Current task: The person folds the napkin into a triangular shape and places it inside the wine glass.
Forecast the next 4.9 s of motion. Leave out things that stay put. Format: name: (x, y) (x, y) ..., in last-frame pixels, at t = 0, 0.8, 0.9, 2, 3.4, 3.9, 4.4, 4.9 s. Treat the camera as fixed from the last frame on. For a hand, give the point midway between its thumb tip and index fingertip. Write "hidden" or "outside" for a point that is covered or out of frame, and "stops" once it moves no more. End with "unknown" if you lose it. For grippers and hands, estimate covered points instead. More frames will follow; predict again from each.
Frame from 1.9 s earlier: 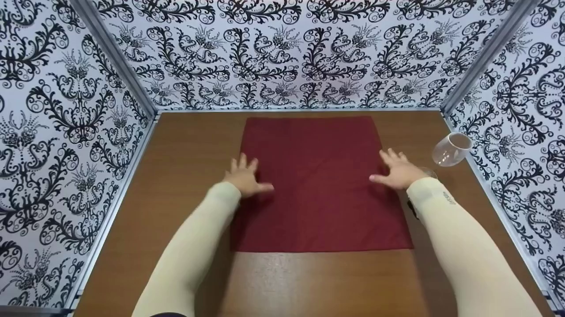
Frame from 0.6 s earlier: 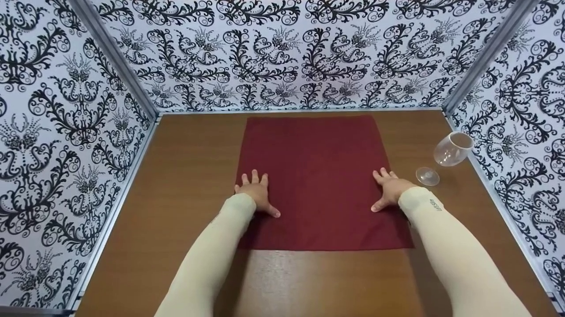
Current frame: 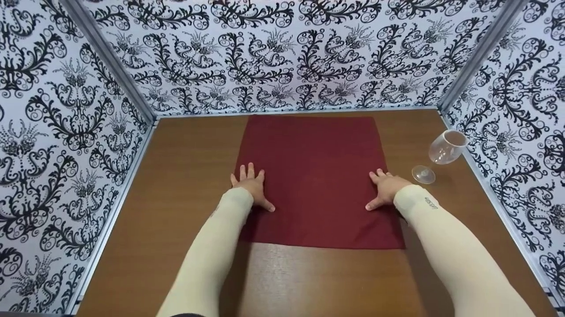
left hand: (271, 190) (279, 198) (278, 198) (286, 198) (282, 198) stops

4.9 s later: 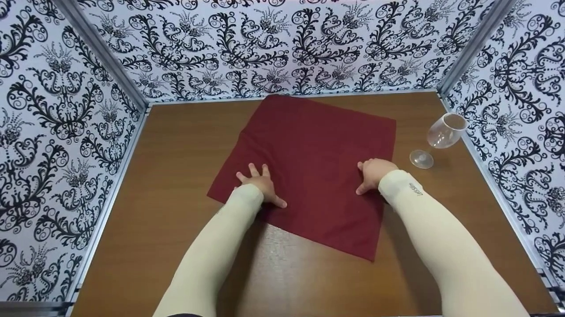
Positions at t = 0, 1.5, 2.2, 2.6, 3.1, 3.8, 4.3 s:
right hand: (359, 180) (361, 172) (366, 172) (366, 174) (374, 167) (376, 174) (377, 167)

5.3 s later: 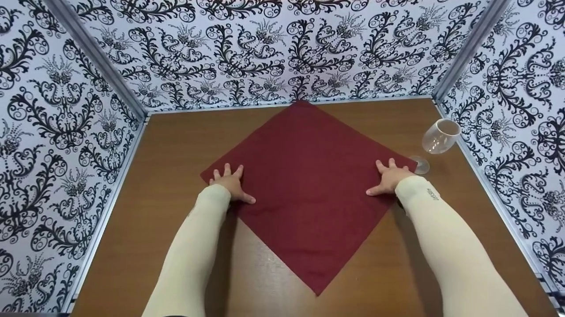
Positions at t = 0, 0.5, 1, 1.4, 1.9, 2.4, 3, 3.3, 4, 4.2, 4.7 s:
right hand: (374, 179) (374, 178) (366, 184) (348, 223) (353, 236) (353, 235) (361, 241) (359, 235) (356, 213) (356, 205) (354, 197)

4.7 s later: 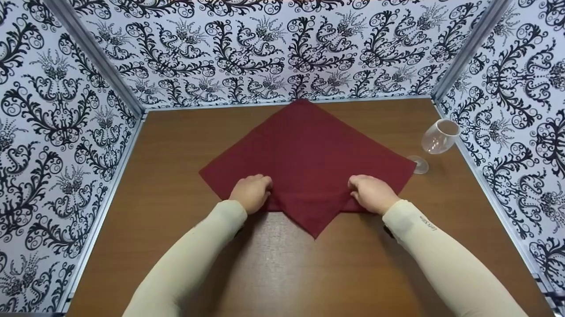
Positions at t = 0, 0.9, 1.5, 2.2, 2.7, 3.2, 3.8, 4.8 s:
left hand: (272, 195) (286, 209) (285, 206) (281, 182) (286, 188) (287, 193) (281, 181) (290, 184)
right hand: (353, 196) (345, 208) (347, 205) (340, 184) (337, 189) (339, 194) (339, 179) (333, 186)

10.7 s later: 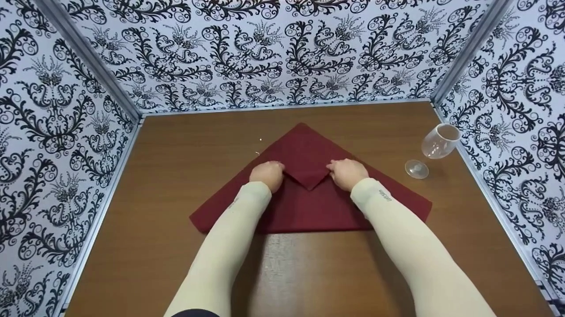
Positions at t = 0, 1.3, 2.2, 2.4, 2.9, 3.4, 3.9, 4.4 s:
dark red cloth napkin: (309, 193) (309, 195) (309, 198) (309, 198) (311, 206) (311, 203) (311, 204) (313, 207)

